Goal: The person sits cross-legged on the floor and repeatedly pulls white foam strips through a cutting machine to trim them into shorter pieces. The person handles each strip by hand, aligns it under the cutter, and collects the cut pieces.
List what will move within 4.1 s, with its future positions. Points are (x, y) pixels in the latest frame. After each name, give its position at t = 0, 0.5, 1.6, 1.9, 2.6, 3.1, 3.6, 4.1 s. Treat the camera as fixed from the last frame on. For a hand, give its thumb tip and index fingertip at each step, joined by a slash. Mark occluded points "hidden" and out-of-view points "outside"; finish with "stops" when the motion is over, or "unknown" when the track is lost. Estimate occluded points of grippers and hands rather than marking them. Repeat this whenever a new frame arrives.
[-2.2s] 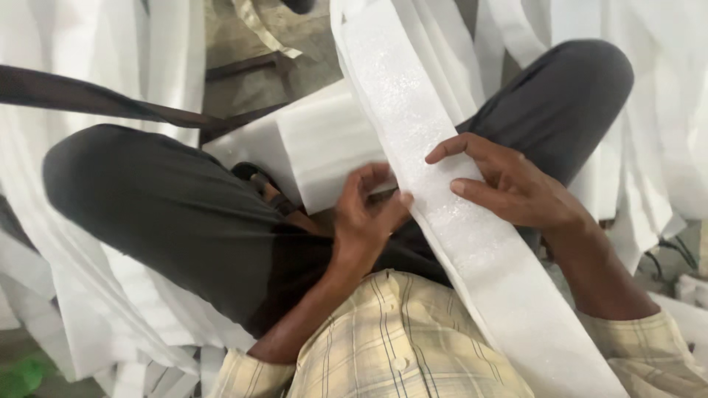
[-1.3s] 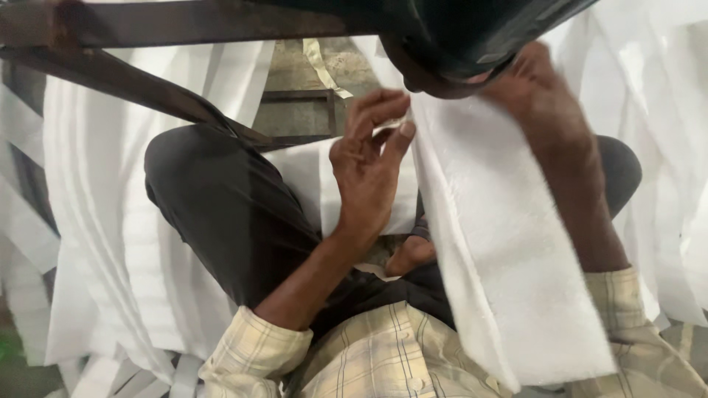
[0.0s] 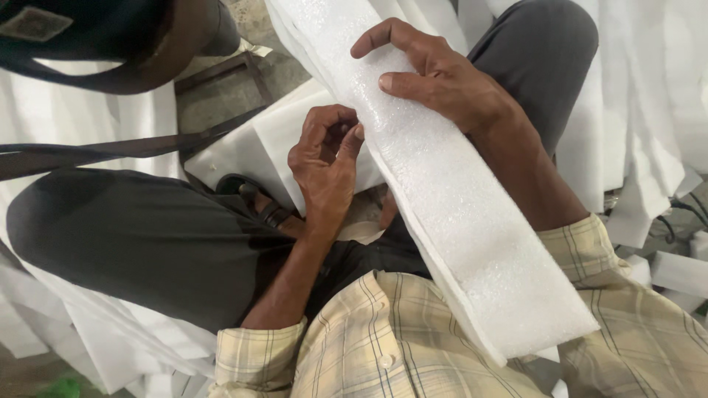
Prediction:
long white layered foam strip: (420, 149) (415, 151) (400, 163) (379, 162) (342, 74) (370, 110) (364, 86) (309, 115)
left hand: (364, 128)/(356, 118) (358, 131)/(349, 119) (360, 195)/(312, 152) (366, 209)/(326, 174) (298, 111)/(272, 64) (354, 177)/(350, 131) (352, 160)/(353, 131) (300, 127)/(333, 112)
right hand: (385, 86)/(362, 55) (383, 88)/(360, 60) (420, 188)/(398, 131) (404, 201)/(383, 156) (349, 48)/(355, 23) (390, 135)/(381, 90) (370, 139)/(376, 38) (353, 191)/(344, 147)

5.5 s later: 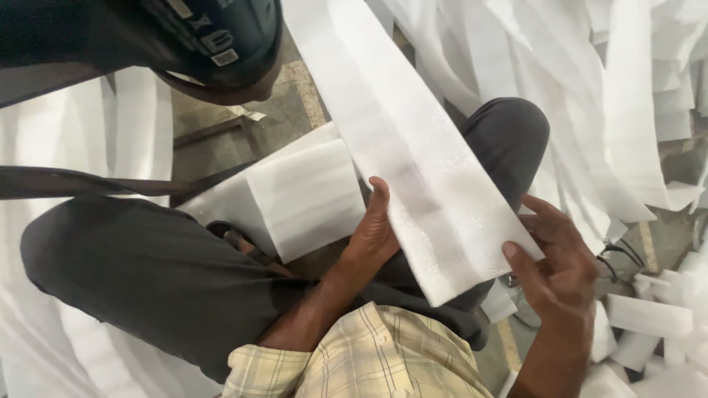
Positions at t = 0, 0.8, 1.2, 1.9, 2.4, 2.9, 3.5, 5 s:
long white layered foam strip: (404, 149) (359, 137) (378, 188) (423, 219) (414, 187) (414, 189) (421, 174) (450, 197)
left hand: (374, 185)/(419, 164) (305, 139)/(354, 117) (307, 122)/(334, 110) (423, 224)/(405, 176) (361, 128)/(339, 126) (362, 125)/(349, 120) (354, 122)/(353, 120) (433, 213)/(388, 171)
right hand: (510, 244)/(531, 202) (479, 265)/(468, 234) (506, 325)/(483, 298) (425, 174)/(423, 145) (437, 231)/(428, 196) (446, 247)/(430, 208) (448, 245)/(438, 217) (455, 169)/(437, 149)

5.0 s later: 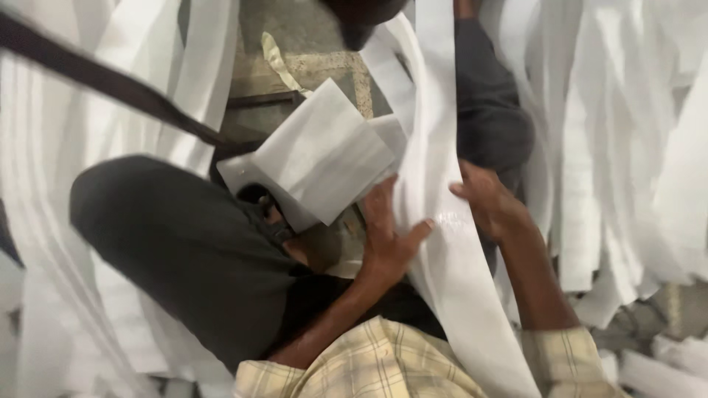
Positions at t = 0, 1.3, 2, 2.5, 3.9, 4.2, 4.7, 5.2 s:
long white layered foam strip: (445, 216) (422, 190) (443, 243) (438, 235) (418, 206) (421, 225) (443, 246) (442, 246)
left hand: (428, 228)/(391, 181) (395, 197)/(376, 164) (407, 225)/(370, 178) (411, 222)/(374, 173) (315, 114)/(307, 57) (382, 172)/(353, 125) (413, 183)/(377, 141) (409, 196)/(378, 154)
right hand: (455, 190)/(439, 170) (433, 207)/(446, 149) (444, 206)/(446, 158) (440, 196)/(426, 157) unknown

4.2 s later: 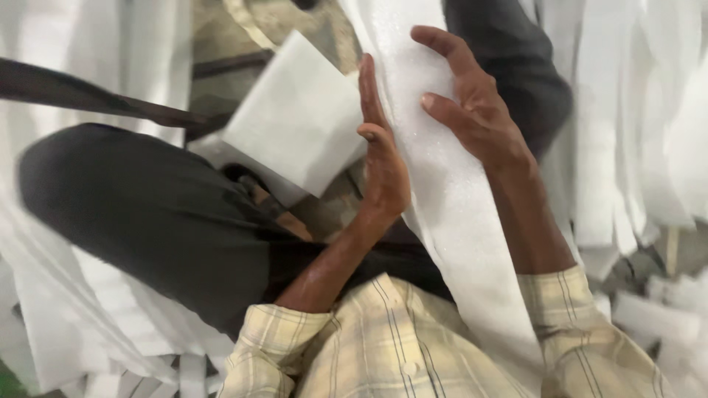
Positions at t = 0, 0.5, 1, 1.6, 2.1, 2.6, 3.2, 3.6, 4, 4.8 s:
long white layered foam strip: (442, 177) (467, 200) (466, 200) (429, 165) (438, 141) (471, 175) (473, 169) (475, 193) (470, 195) (456, 186)
left hand: (397, 114)/(365, 57) (436, 128)/(395, 77) (431, 143)/(396, 93) (373, 143)/(346, 105) (363, 84)/(358, 57) (426, 170)/(433, 157) (448, 204)/(444, 206) (427, 165)/(413, 136) (440, 176)/(404, 116) (407, 160)/(363, 113)
right hand: (426, 105)/(419, 36) (459, 142)/(462, 74) (484, 248)/(493, 183) (400, 83)/outside (394, 5)/outside (464, 117)/(478, 32) (486, 180)/(487, 112) (494, 261)/(512, 183) (496, 216)/(477, 137) (460, 155)/(468, 75)

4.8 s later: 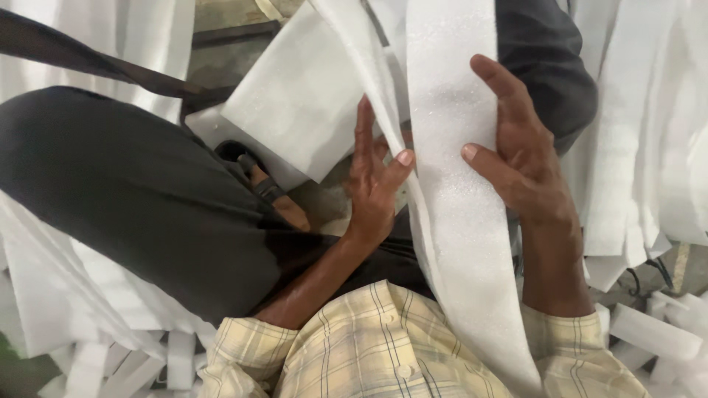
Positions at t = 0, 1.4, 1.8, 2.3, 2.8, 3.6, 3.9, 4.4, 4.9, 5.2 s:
long white layered foam strip: (459, 188) (439, 165) (447, 156) (445, 189) (463, 193) (475, 208) (453, 200) (455, 198) (445, 194) (436, 185)
left hand: (408, 157)/(365, 100) (357, 137)/(339, 57) (285, 19)/outside (415, 144)/(368, 99) (434, 176)/(398, 121) (427, 160)/(392, 97) (408, 175)/(361, 110) (420, 180)/(360, 112) (405, 169)/(353, 113) (368, 181)/(339, 98)
right hand: (466, 156)/(481, 67) (427, 100)/(430, 18) outside (423, 143)/(422, 70) (459, 171)/(459, 102) (537, 265)/(525, 264) (450, 144)/(439, 82) (457, 147)/(452, 63) (438, 142)/(431, 60) (430, 127)/(420, 39)

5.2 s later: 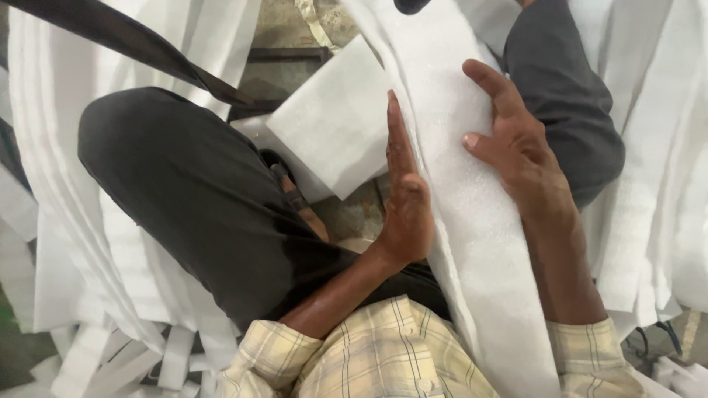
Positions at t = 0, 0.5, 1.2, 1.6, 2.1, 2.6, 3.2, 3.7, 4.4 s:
long white layered foam strip: (470, 193) (487, 186) (481, 215) (488, 214) (505, 212) (518, 205) (503, 209) (496, 203) (494, 180)
left hand: (413, 180)/(390, 108) (375, 76)/outside (460, 194)/(421, 142) (466, 177)/(433, 125) (467, 130)/(433, 85) (481, 188)/(455, 125) (482, 191)/(441, 128) (463, 185)/(434, 129) (370, 29)/outside
right hand: (468, 143)/(467, 67) (471, 43)/outside (475, 185)/(474, 117) (500, 213)/(531, 139) (525, 382)/(529, 320) (601, 185)/(564, 155) (506, 159)/(554, 72) (496, 145)/(533, 63) (482, 14)/outside

